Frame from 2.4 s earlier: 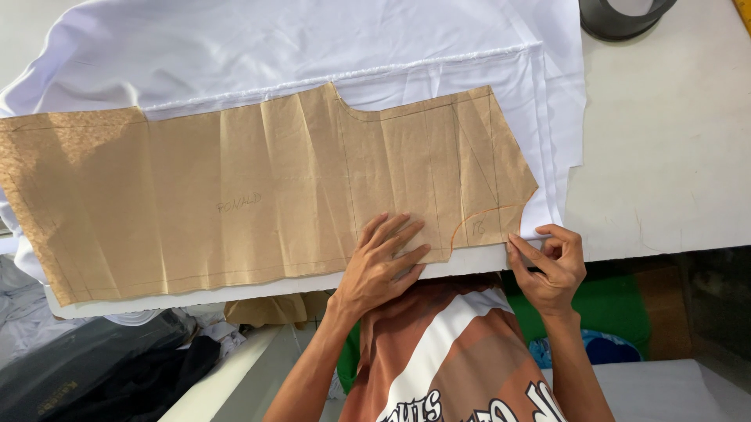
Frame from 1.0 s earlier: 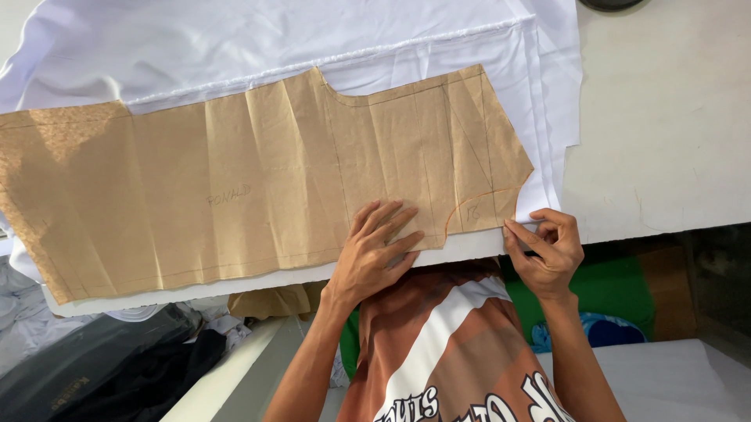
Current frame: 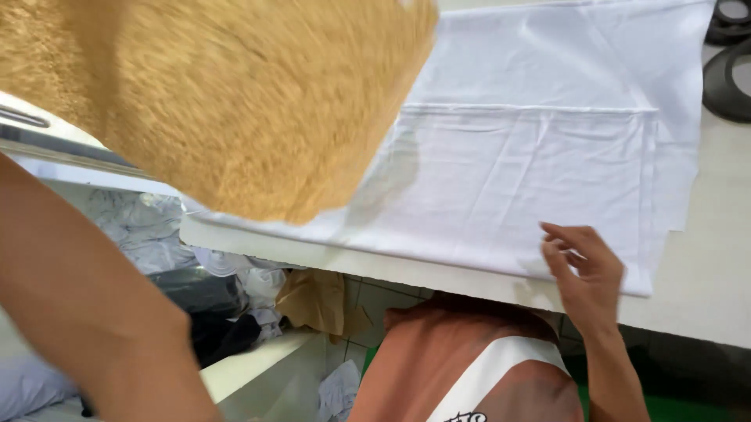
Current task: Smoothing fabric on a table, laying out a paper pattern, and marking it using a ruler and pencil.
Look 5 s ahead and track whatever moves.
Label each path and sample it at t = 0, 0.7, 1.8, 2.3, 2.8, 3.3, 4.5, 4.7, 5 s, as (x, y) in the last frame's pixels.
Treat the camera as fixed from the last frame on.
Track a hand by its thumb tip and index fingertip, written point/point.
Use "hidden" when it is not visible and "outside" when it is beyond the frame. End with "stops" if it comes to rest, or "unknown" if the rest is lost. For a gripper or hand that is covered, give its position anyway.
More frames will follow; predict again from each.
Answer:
brown paper pattern: hidden (195, 178) (391, 193) (401, 204) (396, 198) (388, 205) (400, 178) stops
right hand: (547, 246)/(546, 228) (402, 161)/(426, 145) (656, 142)/(690, 132) (616, 313)/(620, 332) (627, 310)/(634, 327) (688, 324)/(703, 346) (621, 287)/(632, 282) (624, 287)/(639, 278) (627, 290)/(640, 284)

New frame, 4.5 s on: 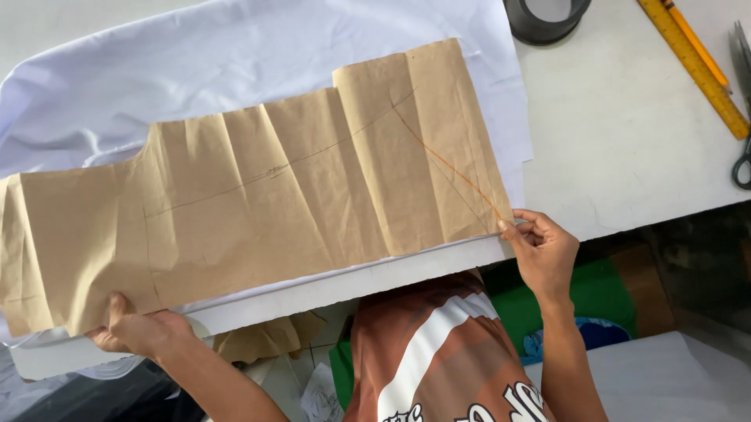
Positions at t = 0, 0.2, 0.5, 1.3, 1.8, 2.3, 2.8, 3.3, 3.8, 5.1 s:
left hand: (119, 295)/(91, 302) (118, 295)/(86, 310) (134, 288)/(109, 297) (153, 298)/(134, 303) (135, 327)/(95, 351) (293, 241)/(283, 232) (256, 270)/(252, 269) (250, 274)/(249, 271) (255, 273)/(256, 270) (268, 261)/(270, 263)
right hand: (503, 224)/(510, 215) (505, 223)/(514, 210) (509, 224)/(516, 214) (512, 222)/(514, 219) (517, 224)/(520, 222) (541, 215)/(542, 217) (546, 207)/(548, 238) (545, 200)/(552, 237) (539, 203)/(542, 228) (551, 198)/(553, 219)

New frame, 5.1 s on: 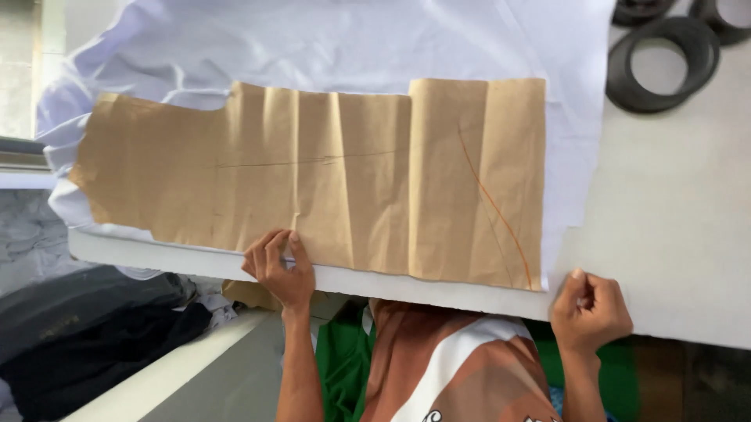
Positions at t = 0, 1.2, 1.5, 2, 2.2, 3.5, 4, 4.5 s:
left hand: (290, 231)/(291, 233) (288, 229)/(286, 232) (287, 231)/(284, 233) (288, 233)/(287, 237) (287, 233)/(286, 236) (172, 231)/(179, 248) (161, 237)/(177, 253) (168, 231)/(186, 254)
right hand: (583, 268)/(578, 288) (538, 276)/(551, 295) (547, 276)/(553, 282) (545, 272)/(554, 280) (555, 269)/(563, 282) (531, 268)/(552, 277) (545, 276)/(559, 288) (553, 273)/(562, 288)

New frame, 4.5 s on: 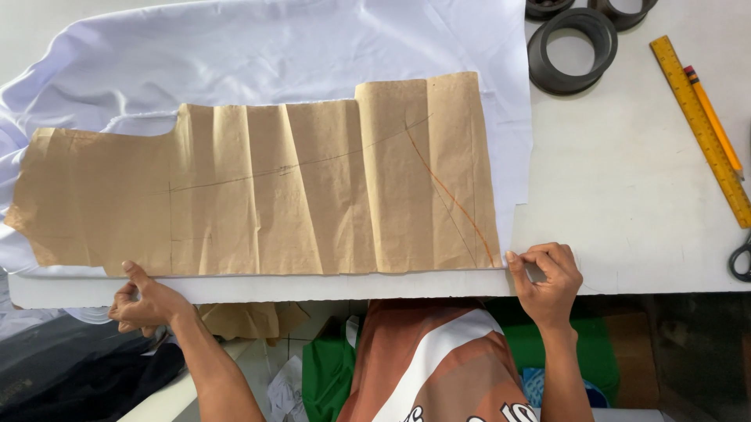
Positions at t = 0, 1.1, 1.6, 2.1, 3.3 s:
left hand: (124, 265)/(146, 286) (128, 264)/(147, 282) (128, 265)/(147, 282) (127, 265)/(148, 282) (116, 279)/(140, 283)
right hand: (509, 252)/(520, 265) (415, 198)/(424, 157) (414, 200)/(420, 163) (412, 202)/(419, 164) (505, 238)/(515, 225)

